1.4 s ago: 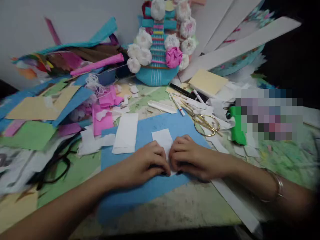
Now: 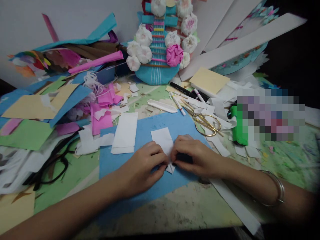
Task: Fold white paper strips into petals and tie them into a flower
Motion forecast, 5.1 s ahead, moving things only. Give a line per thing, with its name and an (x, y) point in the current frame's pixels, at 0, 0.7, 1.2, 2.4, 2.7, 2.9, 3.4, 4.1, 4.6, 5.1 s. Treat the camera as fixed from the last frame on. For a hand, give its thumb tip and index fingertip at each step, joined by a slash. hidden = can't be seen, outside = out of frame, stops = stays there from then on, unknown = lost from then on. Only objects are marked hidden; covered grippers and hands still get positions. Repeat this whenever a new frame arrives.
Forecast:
left hand: (165, 164)/(169, 167) (167, 163)/(170, 168) (164, 188)/(171, 173) (158, 193)/(167, 171) (155, 191)/(167, 170) (156, 191)/(167, 169) (160, 195)/(169, 175) (162, 193)/(171, 176) stops

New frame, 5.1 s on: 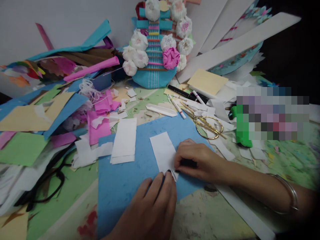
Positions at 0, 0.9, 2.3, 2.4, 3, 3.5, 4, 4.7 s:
left hand: (167, 203)/(175, 184) (170, 204)/(177, 184) (169, 199)/(178, 180) (168, 201)/(178, 180) (193, 227)/(178, 180) outside/(177, 180) outside/(177, 182) (197, 232)/(176, 179)
right hand: (178, 166)/(177, 170) (178, 167)/(179, 172) (178, 162)/(184, 160) (179, 162)/(183, 160) (173, 172)/(181, 168) (170, 175)/(177, 170) (165, 176)/(174, 172) (171, 166)/(180, 165)

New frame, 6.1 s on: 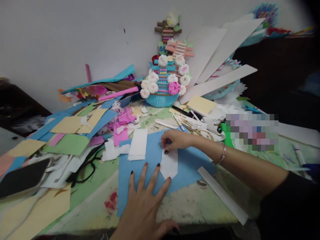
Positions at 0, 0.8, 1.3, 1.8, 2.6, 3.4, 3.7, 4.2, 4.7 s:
white paper strip: (170, 161) (171, 155) (175, 157) (171, 145) (169, 146) stops
left hand: (173, 223)/(172, 178) (185, 182)/(177, 160) (165, 162)/(169, 162) (171, 168)/(175, 155) (166, 158)/(171, 159) (169, 158)/(172, 160) (169, 158)/(170, 156) (168, 157)/(168, 159) (165, 169)/(171, 162)
right hand: (166, 152)/(164, 149) (182, 152)/(181, 154) (180, 152)/(176, 150) (178, 148)/(176, 147) (178, 157)/(175, 158) (176, 157)/(172, 160) (175, 157)/(171, 156) (175, 157)/(172, 156) (176, 158)/(174, 157)

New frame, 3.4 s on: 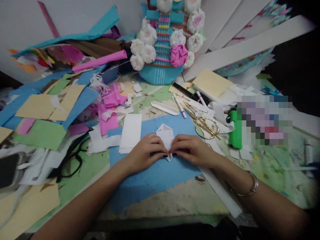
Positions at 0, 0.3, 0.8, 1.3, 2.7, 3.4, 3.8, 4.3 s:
left hand: (167, 154)/(170, 156) (167, 153)/(167, 151) (166, 153)/(166, 154) (162, 166)/(168, 157) (172, 183)/(170, 161) stops
right hand: (175, 153)/(170, 155) (174, 152)/(169, 151) (174, 151)/(171, 150) (174, 152)/(172, 152) (174, 152)/(171, 151) (174, 151)/(171, 151) (173, 151)/(171, 150) (173, 148)/(172, 148)

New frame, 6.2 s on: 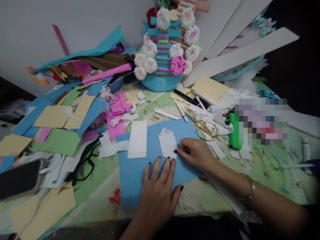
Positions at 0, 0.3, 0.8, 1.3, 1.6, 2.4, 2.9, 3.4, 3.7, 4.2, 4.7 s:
white paper strip: (168, 144) (168, 144) (165, 141) (164, 138) (165, 141) (168, 145) (169, 144) (170, 148) (171, 146) (171, 144) (172, 141)
left hand: (179, 184)/(176, 162) (178, 182)/(175, 160) (179, 183)/(175, 161) (180, 184)/(174, 160) (179, 183)/(173, 161) (179, 183)/(177, 161) (179, 184)/(176, 162) (159, 168)/(162, 159) (165, 160)/(165, 158) (167, 160)/(166, 157) (163, 155)/(169, 148)
right hand: (177, 150)/(185, 154) (176, 152)/(184, 155) (169, 153)/(171, 153) (164, 150)/(166, 152) (167, 157)/(171, 156) (179, 153)/(184, 158) (185, 147)/(189, 152) (185, 142)/(180, 146) (189, 138)/(181, 137) (184, 137)/(180, 140) (186, 139)/(182, 140)

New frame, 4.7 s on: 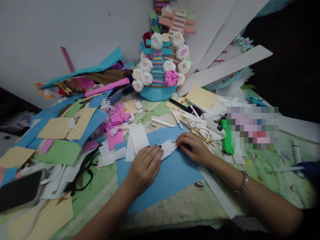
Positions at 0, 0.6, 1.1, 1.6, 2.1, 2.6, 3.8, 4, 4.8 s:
left hand: (159, 162)/(164, 155) (155, 160)/(160, 159) (159, 162)/(162, 161) (156, 160)/(158, 161) (156, 157)/(158, 159) (156, 158)/(157, 159) (160, 172)/(167, 160) (169, 174)/(168, 159) (179, 178)/(170, 157)
right hand: (181, 146)/(177, 147) (183, 149)/(178, 150) (182, 148)/(178, 149) (182, 147)/(178, 148) (181, 147)/(179, 148) (179, 147)/(179, 148) (181, 162)/(174, 156) (180, 164)/(169, 154) (189, 157)/(180, 148)

